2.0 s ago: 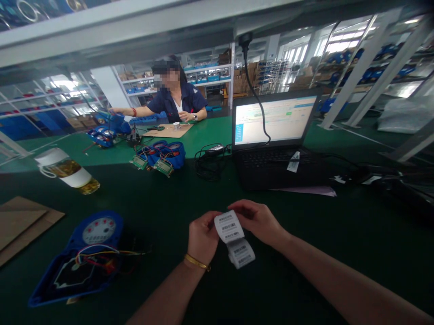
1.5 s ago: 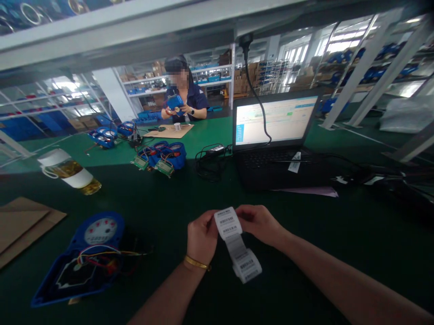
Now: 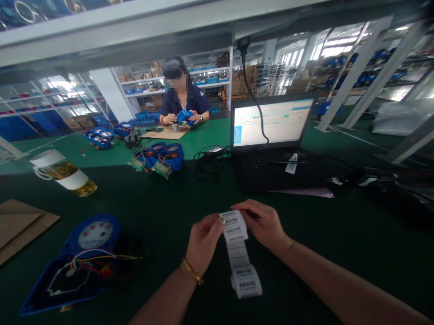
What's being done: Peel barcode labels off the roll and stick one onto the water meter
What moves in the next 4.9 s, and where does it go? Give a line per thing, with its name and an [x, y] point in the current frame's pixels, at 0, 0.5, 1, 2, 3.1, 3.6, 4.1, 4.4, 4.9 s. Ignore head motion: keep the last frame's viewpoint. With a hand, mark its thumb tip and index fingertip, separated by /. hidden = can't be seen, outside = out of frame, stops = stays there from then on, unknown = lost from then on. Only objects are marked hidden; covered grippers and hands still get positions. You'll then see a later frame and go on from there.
roll of white barcode labels: [233, 226] [227, 217] [227, 216] [226, 215] [225, 216] [228, 220] [225, 220] [209, 219] [201, 228]
curled strip of barcode labels: [246, 282] [247, 284] [233, 252] [239, 256] [245, 268] [237, 255] stops
single white barcode label: hidden hidden hidden hidden hidden [228, 219] [226, 216] [235, 207] [234, 226]
left hand: [222, 218]/[230, 225] [222, 222]/[228, 218] [223, 225]/[231, 217] [222, 225]/[228, 215] [221, 225]/[229, 215] [224, 228]/[230, 219] [220, 222]/[224, 222] [205, 213]/[208, 226] [40, 300]/[54, 283]
right hand: [240, 211]/[232, 211] [235, 214]/[235, 216] [235, 214]/[233, 215] [236, 217]/[234, 216] [236, 217]/[234, 213] [236, 216]/[234, 216] [239, 215]/[237, 217] [243, 209]/[243, 208] [239, 229]/[237, 221]

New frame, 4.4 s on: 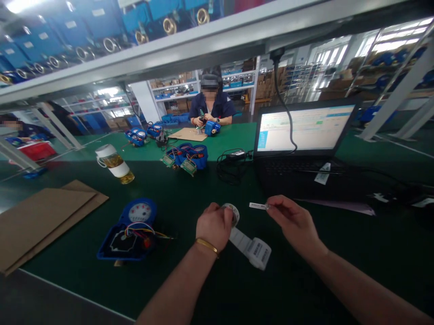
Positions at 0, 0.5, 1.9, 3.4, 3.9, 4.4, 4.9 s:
roll of white barcode labels: [231, 215] [223, 222] [223, 222] [223, 222] [223, 222] [223, 222] [228, 218]
blue water meter with exposed wires: [130, 233] [130, 233] [150, 251] [148, 255] [101, 228] [94, 229] [101, 231]
single white barcode label: [258, 206] [256, 224] [155, 258] [160, 257] [102, 233] [102, 235] [101, 238]
left hand: [229, 207]/[229, 220] [113, 246]/[118, 238] [131, 255]/[148, 251] [132, 263]/[145, 251] [85, 238]/[88, 236] [146, 231]/[140, 227] [223, 219]/[220, 225]
right hand: [267, 208]/[266, 208] [262, 224]/[260, 218] [165, 252]/[158, 260] [168, 252]/[182, 237] [270, 219]/[267, 221] [266, 223]/[262, 224] [263, 225]/[259, 227]

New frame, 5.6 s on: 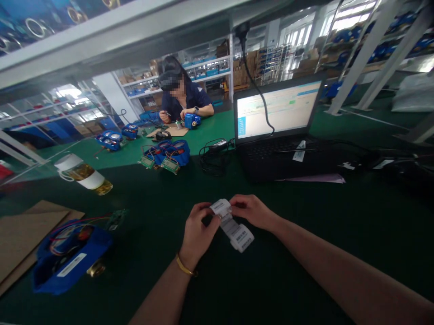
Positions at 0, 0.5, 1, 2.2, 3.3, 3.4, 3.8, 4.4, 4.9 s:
curled strip of barcode labels: [241, 238] [227, 233] [245, 244] [232, 233] [233, 230] stops
right hand: [227, 210]/[227, 212] [229, 214]/[228, 214] [238, 215]/[236, 209] [230, 209]/[230, 210] stops

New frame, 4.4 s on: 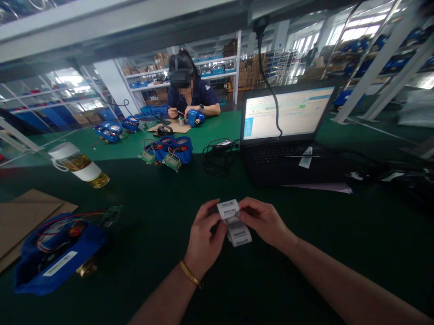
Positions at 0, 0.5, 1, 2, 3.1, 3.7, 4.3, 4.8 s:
roll of white barcode labels: [229, 211] [226, 212] [225, 213] [230, 214] [231, 216] stops
curled strip of barcode labels: [239, 236] [238, 233] [238, 238] [239, 237] [236, 238] [236, 253] [237, 242] [238, 243]

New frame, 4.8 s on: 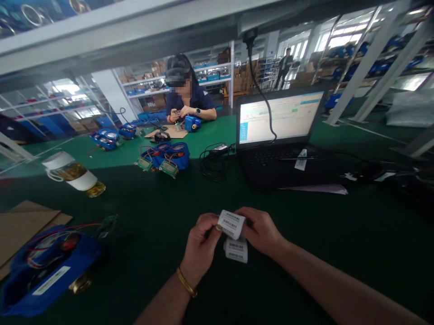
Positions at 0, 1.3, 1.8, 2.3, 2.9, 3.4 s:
roll of white barcode labels: [231, 225] [221, 232] [222, 243] [217, 244] [217, 241] [218, 238]
curled strip of barcode labels: [237, 251] [236, 259] [237, 268] [237, 263] [236, 265] [235, 259]
left hand: [223, 225]/[228, 228] [215, 224]/[218, 232] [217, 232]/[220, 242] [215, 232]/[216, 240] [215, 231]/[217, 239] [213, 227]/[217, 236]
right hand: [239, 222]/[233, 222] [235, 235]/[222, 213] [230, 229]/[226, 231] [221, 230]/[222, 233] [222, 235]/[222, 235] [222, 236]/[225, 235]

